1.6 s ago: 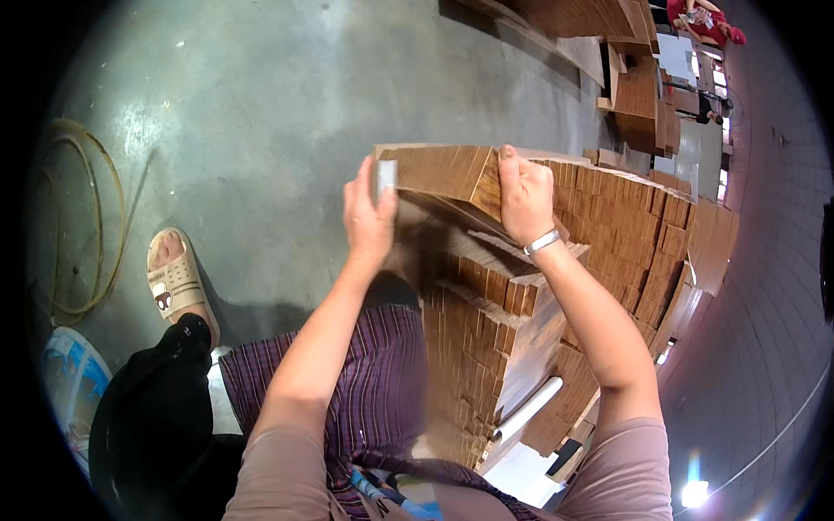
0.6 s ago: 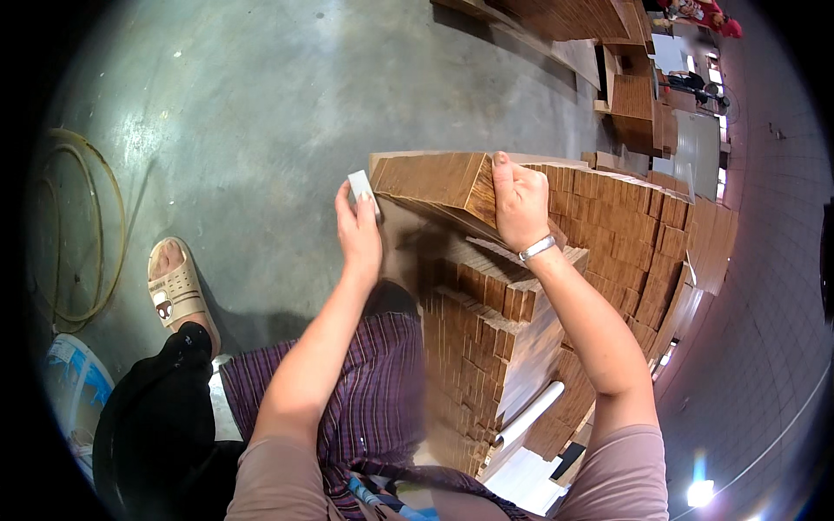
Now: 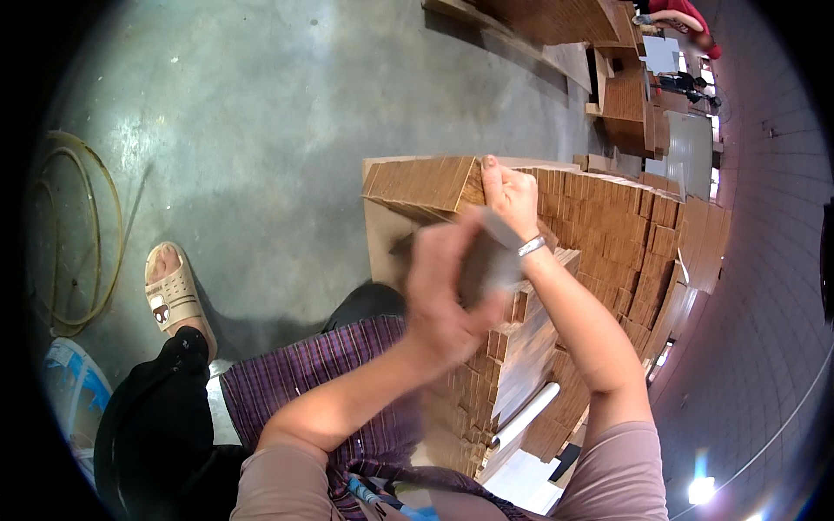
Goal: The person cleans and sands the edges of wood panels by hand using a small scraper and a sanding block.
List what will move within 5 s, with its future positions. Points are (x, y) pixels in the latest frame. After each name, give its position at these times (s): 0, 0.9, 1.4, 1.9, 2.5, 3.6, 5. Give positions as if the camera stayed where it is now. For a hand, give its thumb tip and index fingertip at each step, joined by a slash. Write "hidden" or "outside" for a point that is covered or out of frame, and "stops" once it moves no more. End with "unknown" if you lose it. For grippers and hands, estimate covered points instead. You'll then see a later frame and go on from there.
gray sanding block: (487, 255) (395, 259) hidden hidden (395, 275) stops
left hand: (515, 289)/(472, 216) (395, 275)/(381, 239) (454, 223)/(455, 170) (463, 232)/(457, 175) (437, 230)/(442, 147) (424, 223)/(436, 152) (395, 220)/(373, 163)
right hand: (484, 156)/(489, 191) (478, 151)/(479, 185) (481, 151)/(478, 181) (487, 154)/(485, 184) (472, 151)/(467, 174) (469, 154)/(462, 177) (476, 153)/(473, 180)

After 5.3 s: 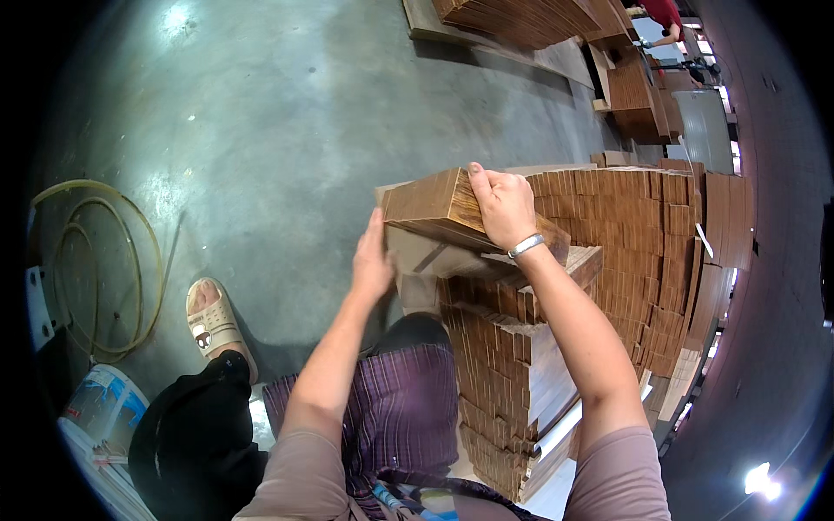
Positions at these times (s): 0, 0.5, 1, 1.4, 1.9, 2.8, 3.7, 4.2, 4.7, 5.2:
gray sanding block: (417, 293) (417, 293) (417, 293) (417, 293) (428, 295) (376, 232) (423, 277) (437, 310) stops
left hand: (390, 248)/(380, 214) (386, 223)/(379, 217) (379, 223)/(375, 218) (399, 264)/(396, 258) (414, 296)/(426, 279) (369, 250)/(366, 209) (416, 296)/(412, 256) (369, 222)/(366, 210) (370, 216)/(379, 207) (368, 216)/(381, 207)
right hand: (470, 165)/(481, 196) (476, 167)/(484, 193) (475, 166)/(484, 194) (479, 165)/(488, 193) (473, 162)/(487, 191) (475, 160)/(486, 191) (462, 166)/(467, 200) (452, 164)/(457, 197) stops

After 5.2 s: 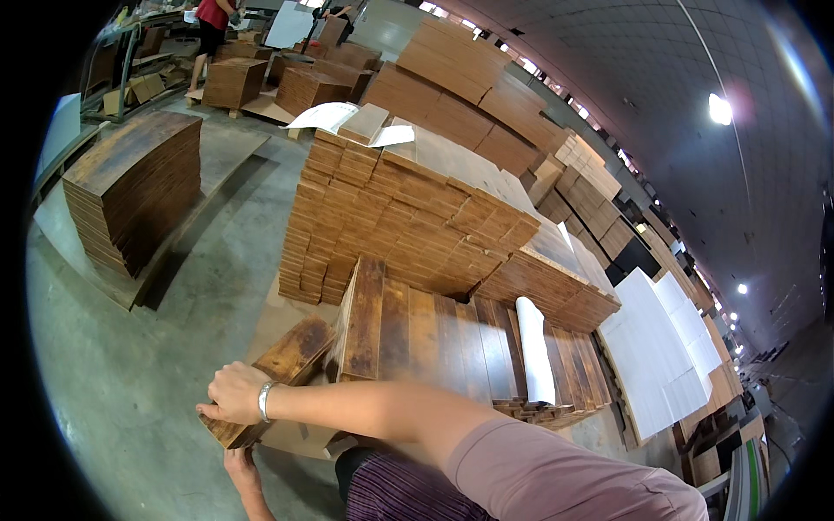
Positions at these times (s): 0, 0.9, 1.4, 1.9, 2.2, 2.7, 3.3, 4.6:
gray sanding block: (340, 445) (340, 445) (340, 445) (340, 445) (340, 445) (340, 445) (340, 445) (246, 449)
left hand: (250, 447)/(244, 437) (247, 450)/(245, 439) (248, 448)/(243, 440) (251, 450)/(246, 442) (250, 443)/(243, 441) (254, 446)/(246, 441) (281, 453)/(278, 454) (267, 459)/(226, 459)
right hand: (204, 407)/(237, 405) (204, 407)/(236, 406) (203, 408)/(234, 406) (206, 409)/(233, 407) (203, 400)/(232, 398) (207, 402)/(237, 400) (205, 399)/(236, 396) (209, 388)/(239, 382)

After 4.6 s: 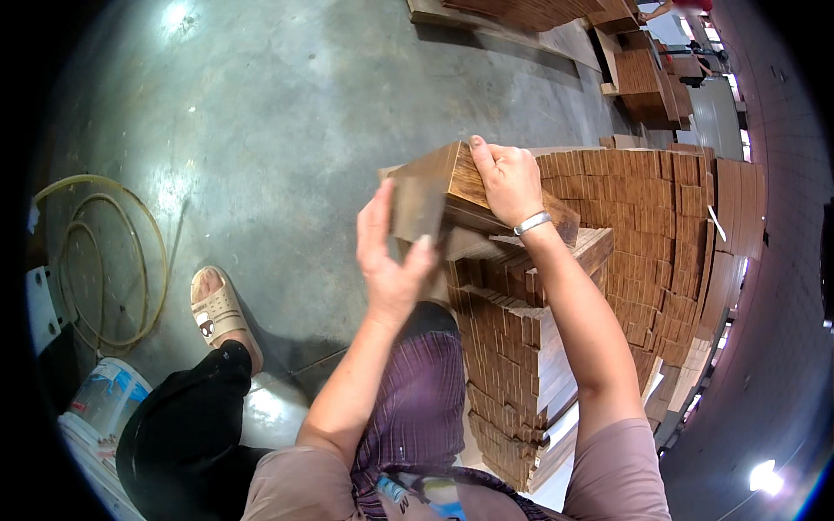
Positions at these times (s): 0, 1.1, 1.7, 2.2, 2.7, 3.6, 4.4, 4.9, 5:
gray sanding block: (417, 208) (386, 210) (440, 287) (440, 287) (440, 287) (440, 287) (440, 287) hidden hidden
left hand: (419, 238)/(378, 187) (390, 224)/(366, 203) (425, 275)/(417, 247) (369, 213)/(373, 177) (312, 242)/(324, 209) (341, 379)/(342, 348) (293, 420)/(294, 401) (74, 419)/(76, 392) unknown
right hand: (469, 139)/(481, 169) (469, 139)/(484, 171) (462, 139)/(467, 160) (458, 141)/(461, 164) (449, 141)/(455, 166) (453, 148)/(461, 177) (527, 272)/(520, 282) (609, 494)/(602, 489) (624, 498)/(616, 491)

